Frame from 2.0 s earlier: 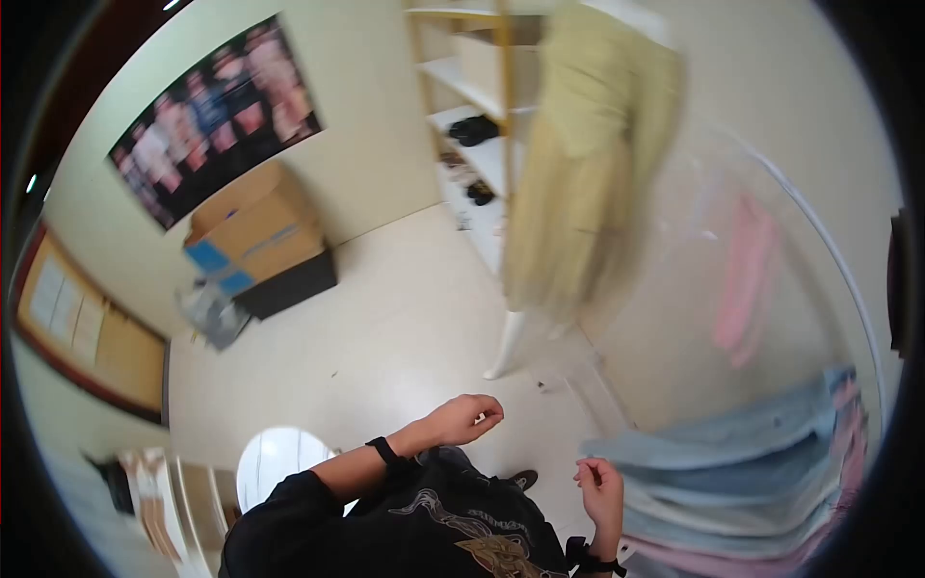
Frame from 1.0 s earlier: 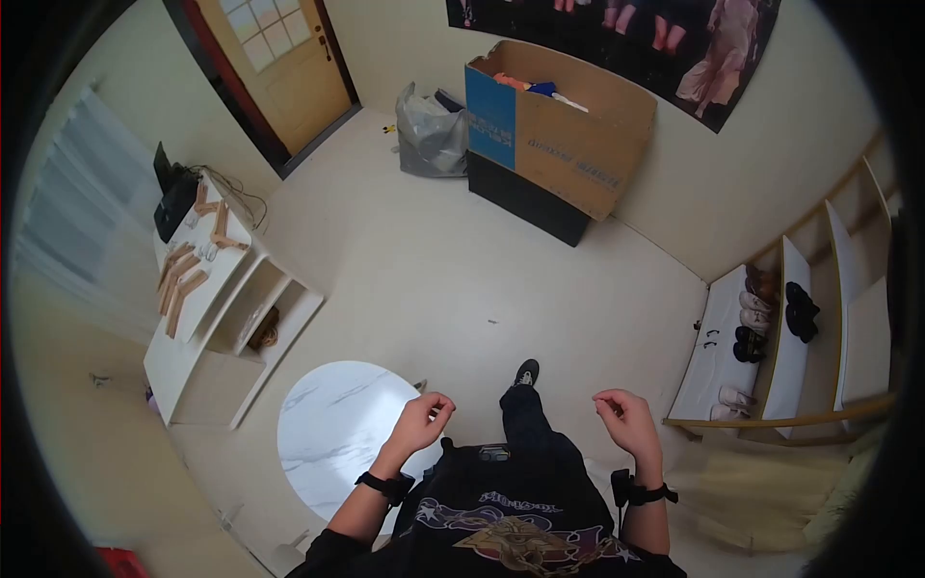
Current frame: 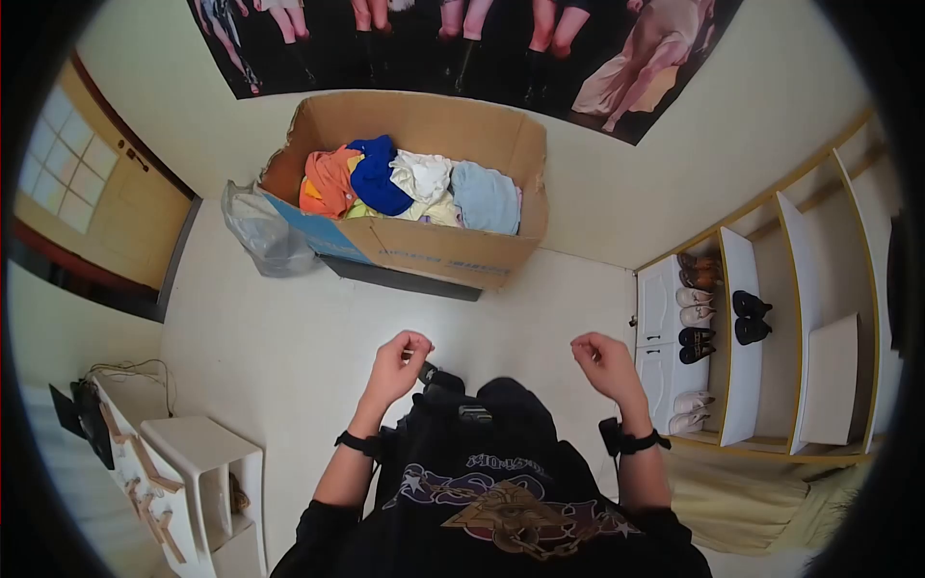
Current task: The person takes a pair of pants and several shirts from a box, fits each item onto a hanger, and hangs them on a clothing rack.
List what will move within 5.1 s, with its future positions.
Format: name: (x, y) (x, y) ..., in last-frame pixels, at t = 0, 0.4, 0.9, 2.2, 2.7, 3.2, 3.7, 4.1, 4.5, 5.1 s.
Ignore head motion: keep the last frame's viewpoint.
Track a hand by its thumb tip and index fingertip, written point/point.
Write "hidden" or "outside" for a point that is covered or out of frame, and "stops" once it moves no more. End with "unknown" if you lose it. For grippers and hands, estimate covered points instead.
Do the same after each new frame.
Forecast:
light blue shorts: (486, 198) (486, 198) (483, 191) (272, 196) (253, 474) (222, 524) outside outside outside outside
left hand: (425, 343)/(427, 345) (371, 326)/(372, 330) (337, 299)/(340, 303) (279, 312)/(298, 302) (264, 519)/(257, 500) (228, 504)/(220, 519) (310, 559)/(307, 570) outside (557, 541)/(583, 524) outside
right hand: (576, 352)/(577, 347) (488, 222)/(493, 219) (458, 233)/(468, 228) (299, 159)/(289, 165) (264, 359)/(256, 370) (221, 495)/(200, 504) (295, 565)/outside outside outside outside

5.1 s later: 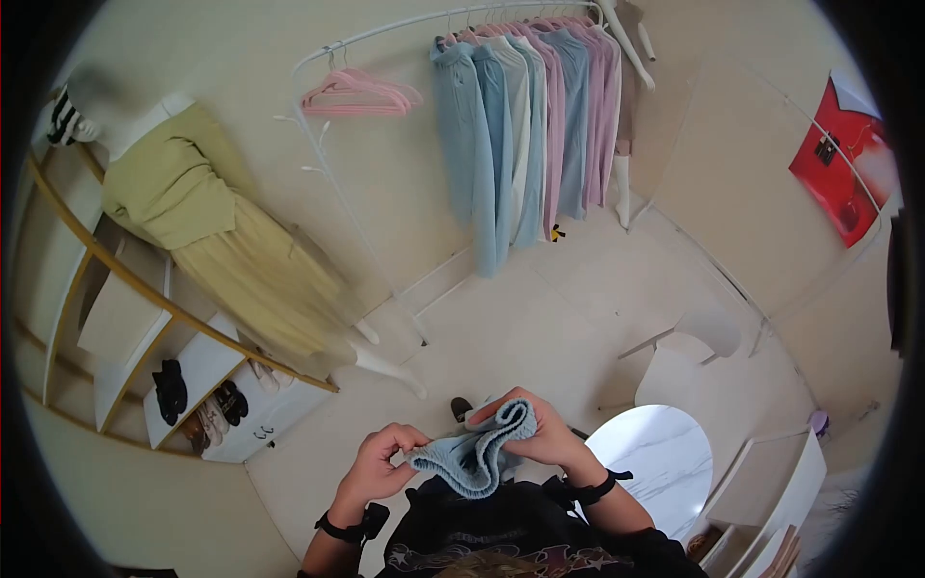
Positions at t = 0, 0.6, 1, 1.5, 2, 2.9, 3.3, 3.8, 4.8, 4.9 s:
light blue shorts: (474, 451) (492, 284) (443, 241) (404, 263) (399, 281) (432, 240) (433, 270) (422, 272) (418, 254) (428, 253)
pink hanger: hidden (380, 83) (380, 83) (360, 75) (456, 68) (451, 97) (397, 200) (403, 198) (414, 188) (412, 183)
left hand: (426, 462)/(407, 451) (407, 232)/(397, 228) (405, 202)/(393, 199) (383, 212)/(376, 187) (367, 227)/(363, 213) (382, 211)/(392, 190) (368, 208)/(366, 200) (359, 203)/(355, 197) (365, 194)/(351, 186) (363, 197)/(345, 186)
right hand: (498, 443)/(495, 417) (537, 232)/(545, 221) (456, 143)/(456, 138) (379, 81)/(375, 80) (484, 93)/(482, 88) (451, 113)/(444, 125) (425, 195)/(429, 201) (426, 165)/(434, 174) (415, 174)/(425, 183) (419, 165)/(427, 178)

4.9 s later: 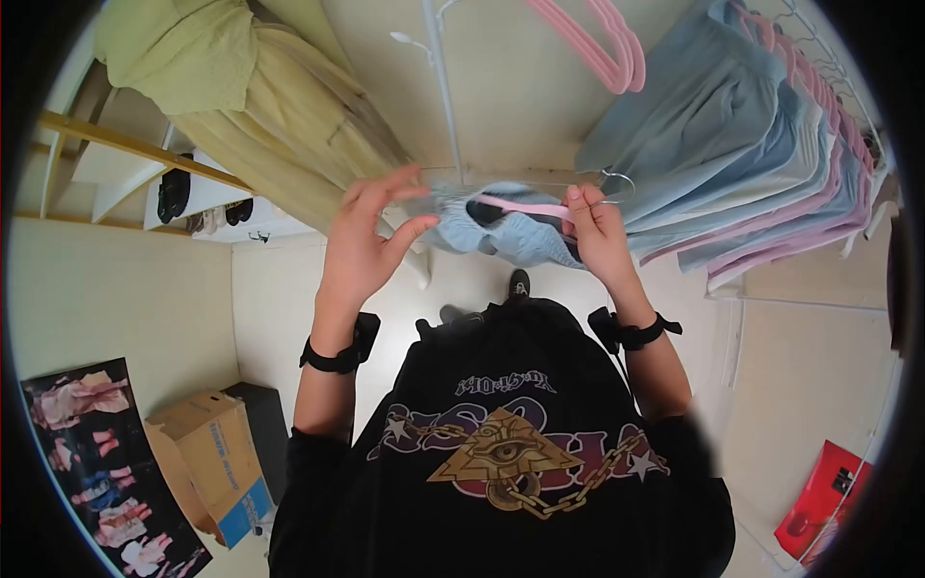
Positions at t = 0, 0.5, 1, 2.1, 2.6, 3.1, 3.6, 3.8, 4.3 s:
light blue shorts: (506, 234) (519, 242) (508, 257) (604, 251) (680, 175) (670, 85) (581, 136) (581, 136) hidden
pink hanger: (538, 210) (566, 221) (580, 239) (712, 235) (762, 59) outside hidden hidden hidden
left hand: (434, 222)/(415, 174) (423, 229)/(431, 206) (308, 210)/(335, 221) (586, 162)/(586, 124) (498, 264)/(501, 247) (449, 318)/(448, 313) (358, 378)/(361, 371) (328, 411)/(332, 403) (285, 502)/(288, 500)
right hand: (570, 190)/(565, 216) (609, 187)/(605, 222) (627, 196)/(621, 231) (724, 339)/(717, 333) (792, 186)/(779, 165) (732, 79)/(729, 61) (583, 162)/(581, 139) (385, 281)/(381, 273) (202, 412)/(200, 411)

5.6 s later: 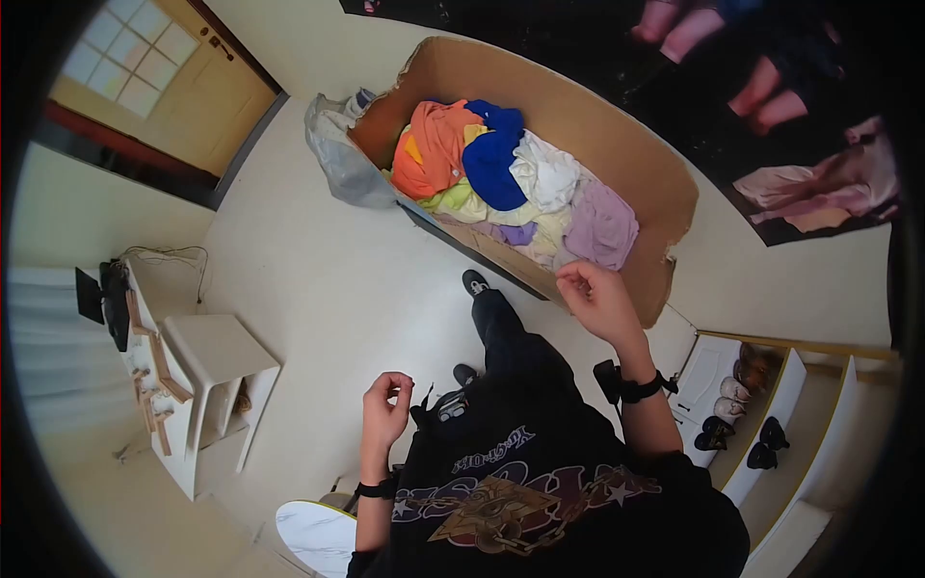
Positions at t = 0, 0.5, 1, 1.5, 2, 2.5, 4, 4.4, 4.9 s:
pink shorts: (601, 227) (601, 227) (601, 227) (603, 222) (604, 210) (624, 340) outside outside outside
left hand: (406, 382)/(407, 383) (355, 318)/(357, 321) (357, 291)/(360, 297) (380, 288)/(382, 292) (381, 282)/(381, 286) (461, 316)/(483, 276) (668, 554)/(673, 557) outside outside
right hand: (563, 285)/(561, 277) (455, 184)/(457, 171) (541, 217)/(552, 208) (575, 255)/(579, 251) (634, 189)/(633, 187) (697, 546)/(759, 445) outside outside outside

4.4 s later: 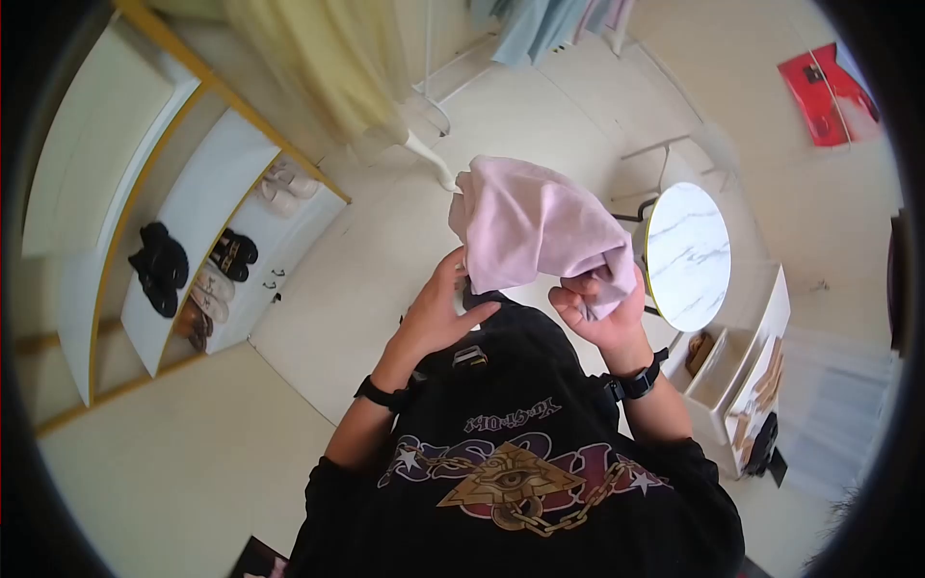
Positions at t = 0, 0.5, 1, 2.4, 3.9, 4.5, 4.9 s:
pink shorts: (538, 231) (635, 132) (621, 95) (636, 12) outside outside outside
left hand: (493, 307)/(472, 249) (591, 118)/(583, 107) (590, 118)/(597, 94) outside outside outside outside
right hand: (618, 239)/(602, 247) (654, 169)/(621, 160) (635, 145)/(628, 128) (660, 56)/(650, 41) outside outside outside

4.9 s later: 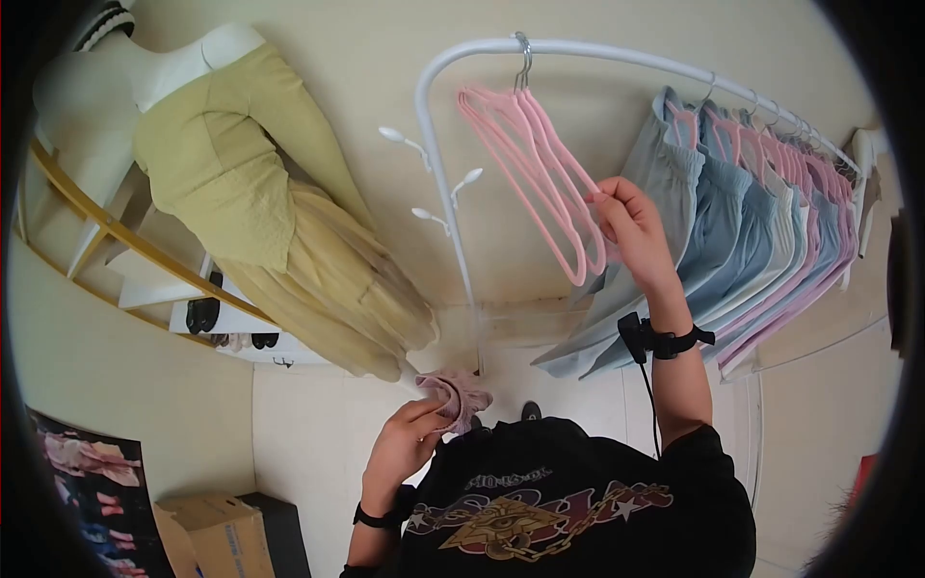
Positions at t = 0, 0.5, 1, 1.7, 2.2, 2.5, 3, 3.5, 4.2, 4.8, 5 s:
pink shorts: (455, 399) (471, 394) (485, 371) (508, 392) (490, 413) (492, 412) (514, 414) (538, 384) (575, 381) (613, 376) (633, 377)
pink hanger: (556, 156) (640, 145) (725, 308) (663, 363) (515, 370) (524, 378) (532, 407) (578, 381) (629, 373) (659, 319) (674, 300)
left hand: (442, 430)/(448, 420) (443, 413)/(446, 403) (441, 378)/(453, 372) (451, 402)/(472, 395) (448, 409)/(456, 401) (453, 410)/(455, 401) (466, 407)/(457, 398) (495, 381)/(499, 329) (472, 335)/(473, 329) (450, 380)/(452, 361) (460, 372)/(463, 352)
right hand: (596, 198)/(588, 203) (682, 225)/(673, 226) (692, 393)/(699, 383) (680, 344)/(637, 356) (534, 381)/(541, 378) (580, 374)/(573, 378) (567, 405)/(582, 417) (601, 372)/(605, 382) (666, 371)/(659, 387) (681, 365)/(685, 329) (697, 334)/(704, 290)

